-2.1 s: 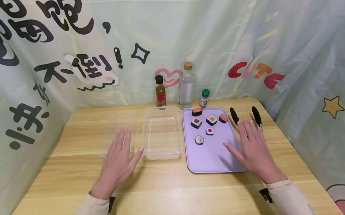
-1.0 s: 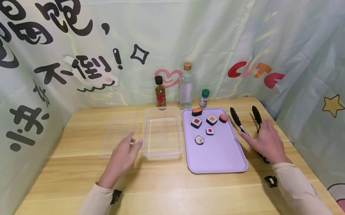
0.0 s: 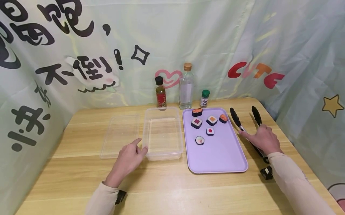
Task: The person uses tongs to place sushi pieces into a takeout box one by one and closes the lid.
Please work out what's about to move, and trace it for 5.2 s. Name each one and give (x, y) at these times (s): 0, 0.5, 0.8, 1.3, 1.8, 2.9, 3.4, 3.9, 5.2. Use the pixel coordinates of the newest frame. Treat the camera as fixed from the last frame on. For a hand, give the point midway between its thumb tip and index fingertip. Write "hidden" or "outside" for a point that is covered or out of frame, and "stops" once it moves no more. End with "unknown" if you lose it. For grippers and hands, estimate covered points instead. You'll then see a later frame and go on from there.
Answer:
black and steel tongs: (251, 130) (249, 129) (251, 128) (251, 129) (246, 131) (244, 129) (240, 124) (220, 121) (173, 119)
small oval orange-topped sushi: (223, 119) (223, 119) (223, 119) (223, 119) (223, 119) (224, 117) (220, 111) (199, 111) (155, 119)
right hand: (254, 133) (253, 135) (253, 135) (255, 131) (250, 131) (249, 130) (245, 125) (226, 122) (176, 123)

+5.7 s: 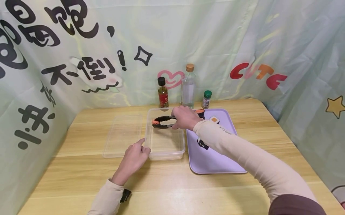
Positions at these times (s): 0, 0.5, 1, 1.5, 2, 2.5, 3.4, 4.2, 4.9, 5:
black and steel tongs: (171, 122) (170, 123) (170, 124) (175, 120) (188, 114) (211, 116) (217, 127) (217, 128) (217, 123) (216, 121)
square sushi with maroon center: (198, 124) (198, 124) (198, 124) (198, 124) (198, 124) (198, 124) (198, 124) (199, 123) (199, 118) (198, 116)
right hand: (176, 126) (176, 127) (176, 128) (178, 123) (193, 118) (214, 119) (222, 129) (221, 130) (222, 125) (221, 123)

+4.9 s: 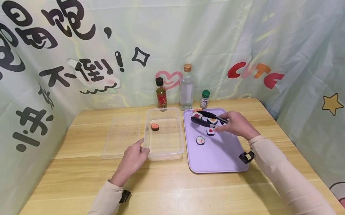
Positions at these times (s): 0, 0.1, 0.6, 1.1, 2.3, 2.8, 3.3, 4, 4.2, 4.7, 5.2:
black and steel tongs: (215, 122) (214, 120) (208, 114) (197, 112) (179, 119) (178, 120) (177, 120) (183, 114) (189, 112) (206, 111) (212, 112)
square sushi with maroon center: (197, 118) (196, 116) (188, 109) (177, 109) (164, 121) (164, 123) stops
right hand: (220, 124) (220, 122) (213, 115) (201, 114) (184, 124) (184, 124) (183, 124) (187, 119) (195, 119) (211, 116) (221, 117)

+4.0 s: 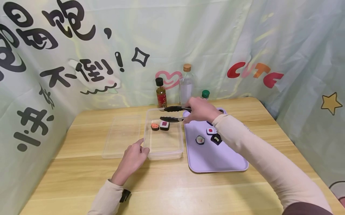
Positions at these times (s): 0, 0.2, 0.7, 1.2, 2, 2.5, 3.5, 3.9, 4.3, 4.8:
black and steel tongs: (183, 114) (188, 112) (206, 111) (212, 112) (213, 114) (212, 115) (214, 113) (212, 110) (212, 112) (217, 117)
long oval orange-topped sushi: (198, 111) (198, 111) (198, 111) (198, 111) (198, 111) (197, 112) (198, 111) (195, 108) (201, 118) (201, 118)
right hand: (187, 119) (194, 119) (210, 116) (220, 117) (221, 118) (216, 117) (218, 119) (216, 116) (216, 116) (222, 121)

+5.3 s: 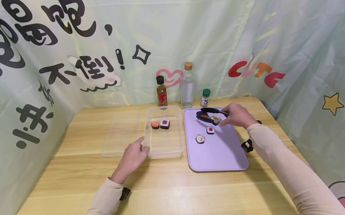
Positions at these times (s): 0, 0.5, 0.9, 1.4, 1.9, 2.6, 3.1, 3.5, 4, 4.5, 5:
black and steel tongs: (218, 116) (217, 114) (217, 114) (216, 110) (204, 111) (178, 122) (169, 128) (168, 131) (169, 129) (183, 123) (207, 124)
long oval orange-topped sushi: (203, 115) (202, 113) (201, 112) (198, 107) (184, 108) (159, 124) (153, 133) (154, 136) stops
right hand: (223, 119) (221, 117) (221, 117) (220, 113) (210, 114) (183, 123) (175, 131) (174, 134) (174, 131) (188, 125) (212, 127)

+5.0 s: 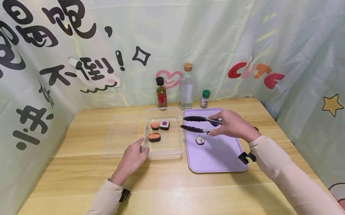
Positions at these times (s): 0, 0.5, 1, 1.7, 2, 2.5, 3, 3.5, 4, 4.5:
black and steel tongs: (207, 125) (217, 137) (219, 142) (220, 141) (220, 136) (214, 128) (195, 126) (179, 133) (175, 137) (174, 137)
round white sushi roll: (200, 140) (200, 140) (200, 140) (199, 139) (198, 133) (192, 125) (174, 127) (161, 137) (158, 143) (158, 145)
right hand: (212, 128) (222, 139) (225, 144) (226, 144) (226, 139) (220, 130) (201, 128) (185, 134) (179, 139) (179, 140)

